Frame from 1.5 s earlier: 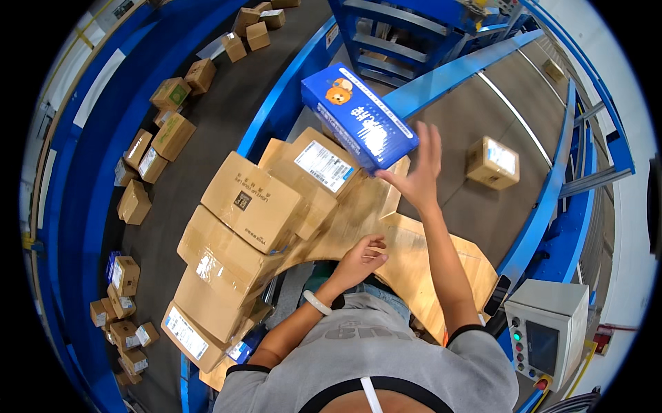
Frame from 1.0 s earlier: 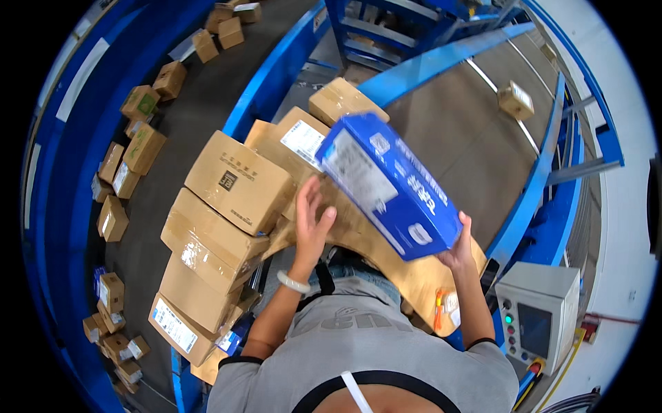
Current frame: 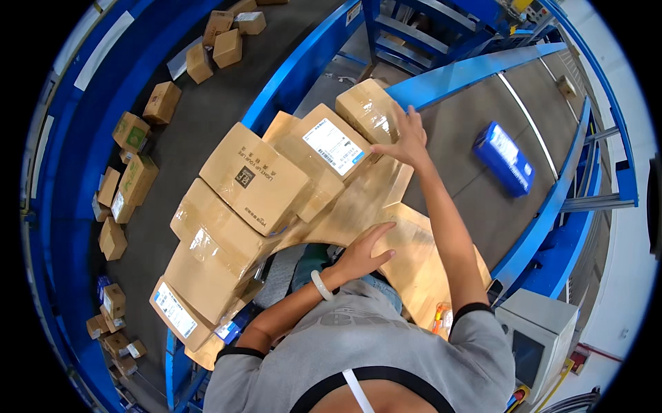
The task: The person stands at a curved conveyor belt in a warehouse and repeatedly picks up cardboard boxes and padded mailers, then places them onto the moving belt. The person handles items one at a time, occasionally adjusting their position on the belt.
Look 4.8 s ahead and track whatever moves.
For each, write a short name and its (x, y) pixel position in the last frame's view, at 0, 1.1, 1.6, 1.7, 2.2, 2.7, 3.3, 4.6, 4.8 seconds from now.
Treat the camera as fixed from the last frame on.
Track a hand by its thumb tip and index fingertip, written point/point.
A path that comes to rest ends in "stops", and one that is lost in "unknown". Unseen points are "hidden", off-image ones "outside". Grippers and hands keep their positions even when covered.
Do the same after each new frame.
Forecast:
small taped cardboard box: (370, 110) (425, 294) (479, 236) (479, 236) (479, 236) (479, 236) (479, 236) hidden hidden
cardboard box with shipping label: (328, 148) (328, 148) (328, 148) (328, 148) (413, 267) (439, 275) (613, 206) stops
cardboard box with black logo: (253, 178) (253, 178) (253, 178) (253, 178) (253, 178) (253, 178) (261, 185) (473, 296) (604, 327)
left hand: (394, 252)/(396, 223) (415, 277)/(426, 248) (385, 263)/(389, 235) (377, 260)/(380, 236) (378, 265)/(377, 240) (412, 282)/(418, 251) (318, 263)/(334, 243) (424, 313)/(432, 285) (378, 296)/(385, 278)
right hand: (385, 144)/(409, 106) (432, 310)/(417, 294) (448, 146)/(442, 142) (369, 92)/(382, 84) (388, 232)/(402, 211) (436, 275)/(431, 267) (260, 109)/(275, 103) (493, 289)/(482, 273) (484, 237)/(471, 226)

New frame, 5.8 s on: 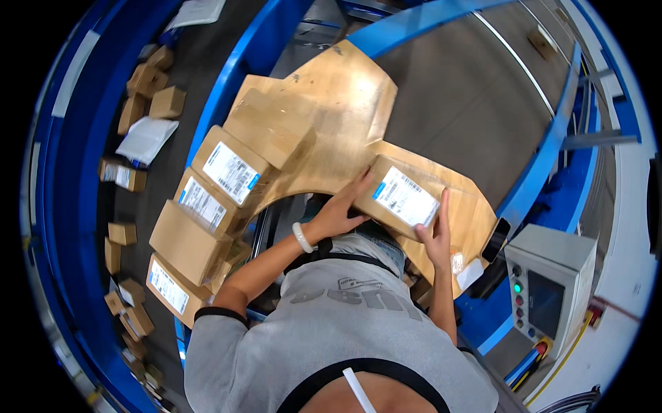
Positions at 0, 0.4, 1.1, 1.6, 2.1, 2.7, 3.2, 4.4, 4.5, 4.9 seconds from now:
cardboard box with shiny tape: (401, 198) (430, 201) (478, 147) (478, 147) (478, 147) hidden hidden hidden hidden hidden
plain cardboard box with label: (186, 243) (186, 243) (184, 251) (392, 224) (496, 183) (512, 236) (512, 236) hidden hidden hidden
long cardboard box with label: (174, 289) (174, 289) (174, 289) (174, 289) (174, 289) (169, 279) (160, 255) (446, 260) stops
slim blue carton: (222, 295) (222, 295) (222, 295) (222, 295) (222, 295) (222, 295) (222, 295) (175, 274) (170, 280) (181, 271)
left hand: (370, 227)/(372, 172) (409, 221)/(419, 179) (209, 282)/(234, 233) (362, 255)/(379, 209) (395, 260)/(405, 218) (208, 281)/(164, 282) (174, 292)/(134, 262) (226, 274)/(188, 274) (214, 278)/(181, 279) (201, 302)/(173, 260)
right hand: (423, 223)/(449, 195) (445, 216)/(432, 207) (160, 217)/(166, 204) (436, 237)/(430, 228) (488, 179)/(472, 178) (231, 251)/(224, 244) (362, 260)/(357, 246) (250, 231)/(245, 221) (245, 246)/(239, 237) (347, 266)/(345, 250)

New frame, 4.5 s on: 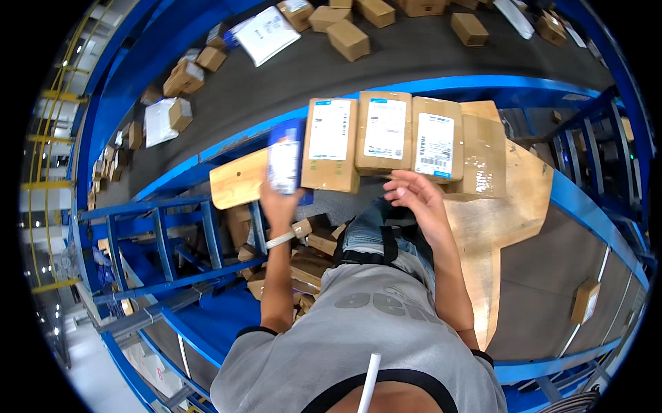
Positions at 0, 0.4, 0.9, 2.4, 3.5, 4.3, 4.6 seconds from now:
slim blue carton: (284, 157) (491, 179) (492, 315) hidden hidden hidden hidden
labelled cardboard box with green marks: (331, 142) (331, 142) (331, 142) (503, 329) hidden hidden hidden
cardboard box with shipping label: (385, 131) (385, 131) (385, 131) (385, 131) (421, 127) (420, 262) (455, 311)
left hand: (301, 187)/(265, 164) (317, 206)/(316, 142) (471, 314)/(510, 315) (484, 315)/(508, 293) (426, 93)/(425, 85) (408, 233)/(436, 225) (447, 293)/(472, 276)
right hand: (399, 188)/(393, 174) (448, 267)/(449, 252) (484, 304)/(487, 318) (486, 344)/(478, 350) (415, 174)/(403, 169) (425, 304)/(424, 289) (435, 326)/(428, 318)

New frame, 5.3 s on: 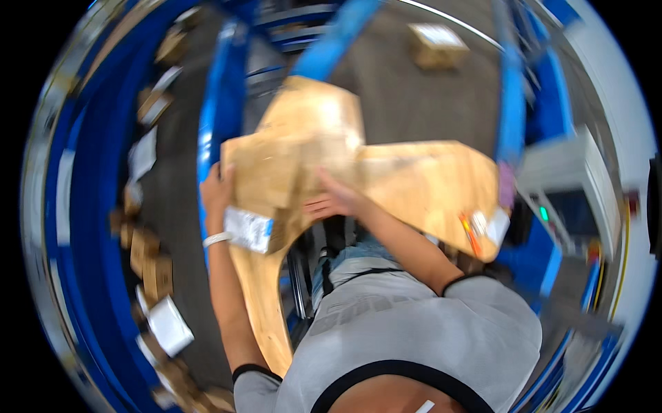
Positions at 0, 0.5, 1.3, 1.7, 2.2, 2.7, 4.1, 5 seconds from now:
cardboard box with barcode label: (251, 229) (251, 229) (251, 229) (251, 229) (261, 183) (386, 113) outside hidden
taped brown cardboard box: (267, 178) (361, 174) (441, 182) (442, 165) outside outside outside hidden
white mailer with label: hidden (201, 96) (201, 96) (201, 96) (201, 96) (201, 96) (201, 96) (164, 130)
cardboard box with black logo: hidden (187, 69) (187, 69) (187, 69) (187, 69) (187, 69) (187, 69) (176, 100)
left hand: (233, 164)/(223, 159) (337, 173)/(331, 153) (402, 199)/(402, 175) (362, 188)/(352, 156) (254, 182)/(228, 176) (376, 149)/(371, 130) (186, 184)/(191, 182) (181, 171)/(186, 174)
right hand: (320, 166)/(318, 185) (390, 197)/(386, 191) (451, 208)/(464, 198) (441, 167)/(454, 175) (416, 126)/(406, 135) (399, 157)/(405, 157) (229, 119)/(227, 116) (196, 121)/(189, 104)

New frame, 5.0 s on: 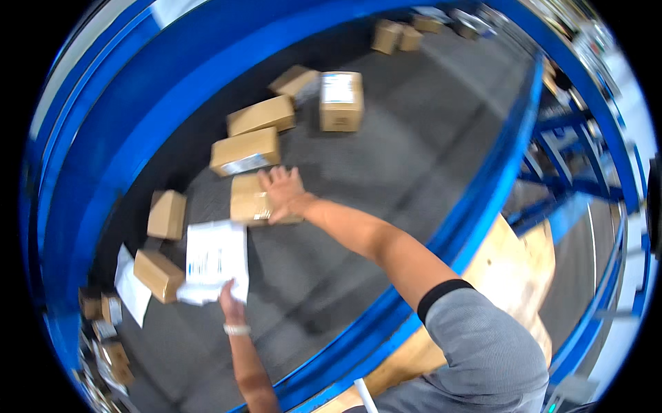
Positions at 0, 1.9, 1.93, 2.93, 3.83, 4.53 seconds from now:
white mailer with label: (215, 260) hidden hidden (541, 258) stops
cardboard box with black logo: (259, 198) hidden hidden (590, 233) hidden hidden
printed cardboard box with label: (340, 100) (321, 122) (319, 122) (568, 227) hidden hidden
oblong cardboard box: (245, 152) (225, 168) (221, 169) (521, 233) hidden hidden
small cardboard box with label: (387, 36) (387, 36) (387, 36) (387, 36) (387, 36) (349, 66)
small brown cardboard box: (410, 39) (410, 39) (410, 39) (410, 39) (410, 39) (371, 71)
left hand: (221, 284)/(223, 279) (238, 153)/(208, 173) (237, 157)/(207, 172) (521, 263)/(511, 223) (391, 143)/(376, 125) (336, 80)/(326, 58)
right hand: (275, 223)/(263, 174) (300, 132)/(337, 102) (298, 136)/(332, 103) (565, 245)/(577, 210) (583, 168)/(583, 142) (370, 89)/(377, 67)

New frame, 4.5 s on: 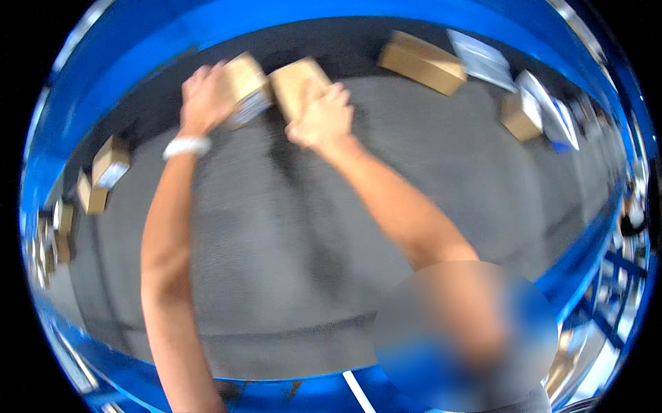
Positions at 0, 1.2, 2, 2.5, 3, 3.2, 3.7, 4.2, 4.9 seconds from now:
small cardboard box with label: (243, 88) (537, 376) (544, 362) (548, 352) hidden hidden hidden hidden hidden
small brown cardboard box: (302, 91) (575, 367) (577, 366) (577, 366) hidden hidden hidden hidden hidden
white padded mailer: (538, 103) (538, 103) (538, 103) (489, 205) (543, 348) (562, 358) (568, 365) (568, 365) hidden
narrow cardboard box with label: (521, 114) (521, 114) (521, 114) (416, 134) (536, 350) (545, 350) hidden hidden (591, 353)
blue carton with lion picture: (562, 126) (562, 126) (562, 126) (562, 126) (562, 126) (562, 126) (562, 126) (536, 130) (617, 333)
white bubble mailer with label: (545, 134) (545, 134) (545, 134) (545, 134) (545, 134) (545, 134) (545, 134) (542, 143) (602, 366)
left hand: (233, 111)/(217, 67) (515, 385)/(512, 354) (427, 135)/(397, 92) (405, 127)/(390, 106) (556, 372)/(558, 341) (567, 372)/(566, 343) (523, 180)/(498, 147) (495, 145)/(490, 108) (593, 340)/(590, 321)
right hand: (293, 130)/(316, 81) (577, 379)/(573, 371) (508, 117)/(480, 133) (556, 239)/(554, 225) (572, 376)/(585, 368) (593, 356)/(608, 346) (557, 191)/(555, 200) (520, 159)/(528, 165) (585, 390)/(590, 384)

